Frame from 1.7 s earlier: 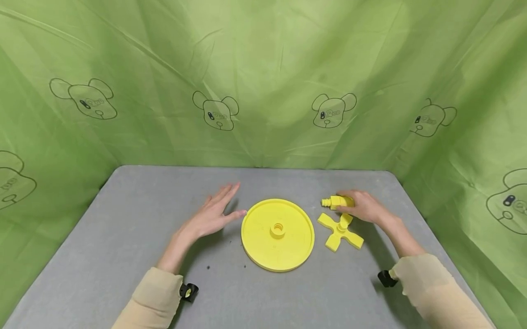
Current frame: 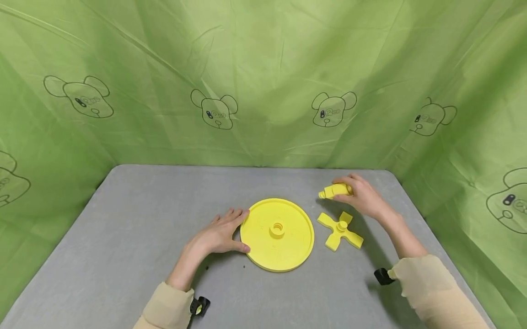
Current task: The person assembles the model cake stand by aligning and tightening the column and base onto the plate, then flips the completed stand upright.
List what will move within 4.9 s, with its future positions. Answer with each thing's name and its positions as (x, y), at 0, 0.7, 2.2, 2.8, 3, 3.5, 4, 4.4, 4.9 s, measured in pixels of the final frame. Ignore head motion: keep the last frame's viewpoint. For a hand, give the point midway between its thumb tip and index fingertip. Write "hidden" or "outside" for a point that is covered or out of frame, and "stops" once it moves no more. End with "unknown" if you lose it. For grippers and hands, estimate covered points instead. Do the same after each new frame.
yellow threaded column: (334, 191) (330, 188) (302, 192) (290, 203) (287, 207) (282, 214) (281, 218) stops
right hand: (333, 191) (328, 188) (297, 192) (287, 201) (283, 206) (278, 214) (276, 217) stops

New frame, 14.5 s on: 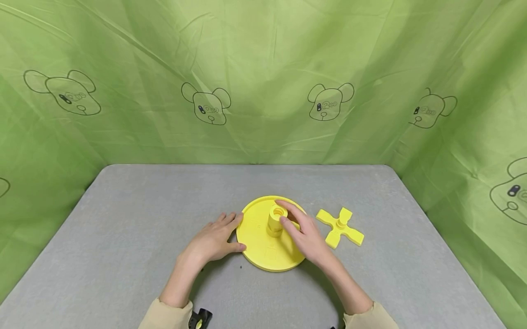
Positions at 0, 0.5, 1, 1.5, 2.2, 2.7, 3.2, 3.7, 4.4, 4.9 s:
right hand: (276, 211) (275, 211) (275, 214) (276, 211) (275, 213) (275, 211) (282, 208) (301, 203) (338, 203) (354, 214)

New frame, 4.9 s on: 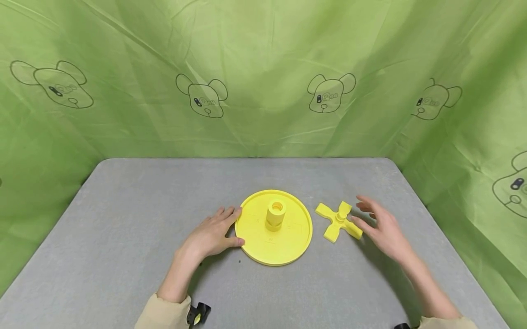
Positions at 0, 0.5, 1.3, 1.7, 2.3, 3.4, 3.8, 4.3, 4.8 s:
yellow cross-shaped base: (339, 221) (340, 221) (342, 216) (340, 209) (338, 197) (307, 186) (292, 186) (280, 188) (274, 194)
right hand: (354, 208) (351, 228) (356, 221) (352, 209) (346, 187) (303, 179) (285, 184) (272, 192) (262, 205)

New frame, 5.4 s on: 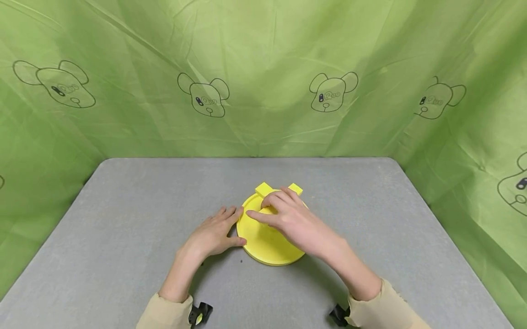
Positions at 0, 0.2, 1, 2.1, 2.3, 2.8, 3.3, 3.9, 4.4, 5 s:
right hand: (259, 218) (258, 220) (293, 198) (294, 220) (303, 205) (301, 205) (295, 222) (306, 202) (300, 209) (293, 223)

